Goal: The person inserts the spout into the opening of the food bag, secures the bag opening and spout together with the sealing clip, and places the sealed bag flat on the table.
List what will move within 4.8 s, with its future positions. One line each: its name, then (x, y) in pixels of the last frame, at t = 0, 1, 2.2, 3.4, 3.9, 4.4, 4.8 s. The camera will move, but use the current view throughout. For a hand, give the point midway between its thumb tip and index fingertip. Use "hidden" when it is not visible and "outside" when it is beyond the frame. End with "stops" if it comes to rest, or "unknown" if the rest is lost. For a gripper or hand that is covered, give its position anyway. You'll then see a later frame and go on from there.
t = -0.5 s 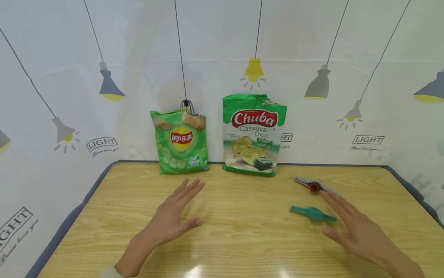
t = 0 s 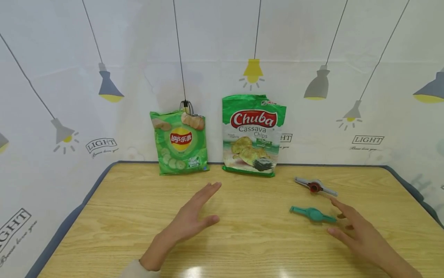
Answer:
teal sealing clip: (309, 215) (310, 214) (274, 214) (241, 213) (243, 216) stops
teal capped spout: (314, 214) (315, 213) (280, 212) (244, 207) (246, 209) stops
left hand: (220, 196) (225, 199) (228, 205) stops
right hand: (325, 209) (325, 214) (292, 210) (258, 204) (259, 206) stops

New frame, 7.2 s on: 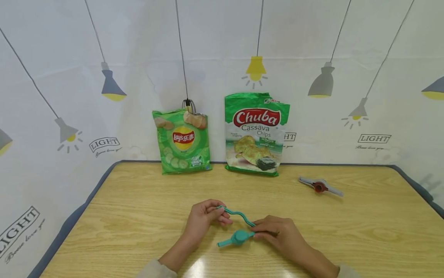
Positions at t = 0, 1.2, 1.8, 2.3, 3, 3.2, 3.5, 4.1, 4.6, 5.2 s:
teal sealing clip: (239, 227) (244, 216) (243, 217) (243, 217) (243, 220) (242, 219) (257, 204) (269, 196) stops
teal capped spout: (240, 236) (241, 222) (240, 222) (239, 221) (231, 213) (227, 209) (225, 207) (233, 219) (232, 222) (234, 226)
left hand: (226, 203) (244, 217) (242, 218) (241, 217) (235, 208) (230, 203) (227, 200) (234, 208) (235, 208) (232, 206)
right hand: (252, 228) (253, 222) (251, 223) (251, 225) (252, 225) (255, 222) (268, 210) (280, 201) (281, 201) (283, 193)

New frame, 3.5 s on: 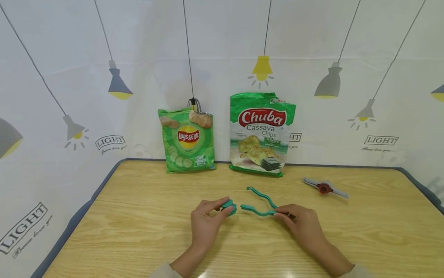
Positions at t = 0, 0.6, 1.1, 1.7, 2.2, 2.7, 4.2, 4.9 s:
teal sealing clip: (262, 205) (274, 196) stops
teal capped spout: (230, 207) (237, 218) (237, 222) (238, 226) stops
left hand: (231, 200) (238, 208) (239, 208) (236, 206) (214, 186) (184, 170) (182, 161) (182, 163)
right hand: (273, 210) (285, 202) (285, 202) (288, 193) (276, 200) (259, 205) (234, 215) (238, 218)

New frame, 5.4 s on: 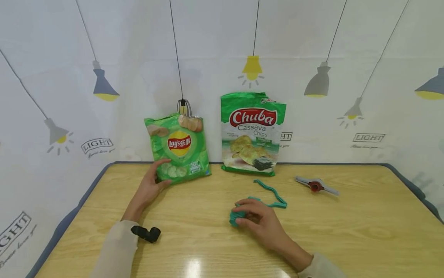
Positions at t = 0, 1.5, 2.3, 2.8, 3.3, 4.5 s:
green Lay's chip bag: (180, 148) (208, 194) (219, 209) (217, 210) (218, 213) (223, 215)
teal capped spout: (237, 218) (250, 162) (245, 174) (245, 180) (245, 182) (247, 185)
left hand: (173, 168) (193, 210) (202, 224) (199, 213) (210, 176) (236, 185)
right hand: (236, 211) (247, 165) (240, 178) (241, 179) stops

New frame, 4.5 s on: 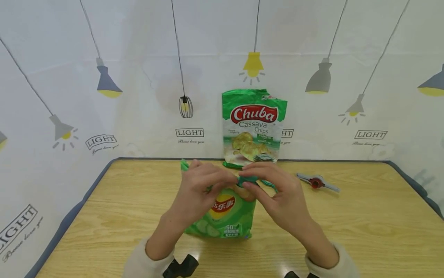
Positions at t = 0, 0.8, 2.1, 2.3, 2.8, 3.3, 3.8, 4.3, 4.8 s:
teal sealing clip: (270, 186) (270, 186) (270, 186) (270, 186) (267, 191) (269, 193) (269, 191) (275, 180) (285, 174)
right hand: (241, 178) (243, 181) (283, 188) (280, 192) (278, 198) (281, 199) (282, 197) (290, 187) (302, 184)

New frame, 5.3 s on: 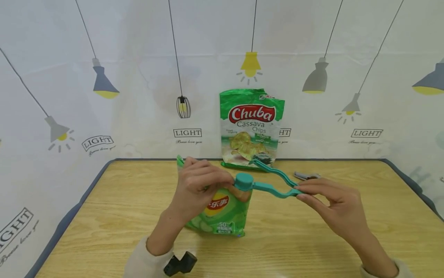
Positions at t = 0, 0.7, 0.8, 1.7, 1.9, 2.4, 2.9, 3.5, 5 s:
teal sealing clip: (277, 182) (255, 197) (253, 197) (243, 197) (242, 196) (242, 195) (240, 196) (237, 194) (235, 198)
teal capped spout: (243, 181) (246, 184) (247, 185) (247, 184) (247, 185) (246, 184) (243, 186) (242, 185) (238, 192)
right hand: (295, 189) (273, 197) (271, 197) (264, 193) (263, 192) (262, 191) (260, 194) (258, 196) (251, 199)

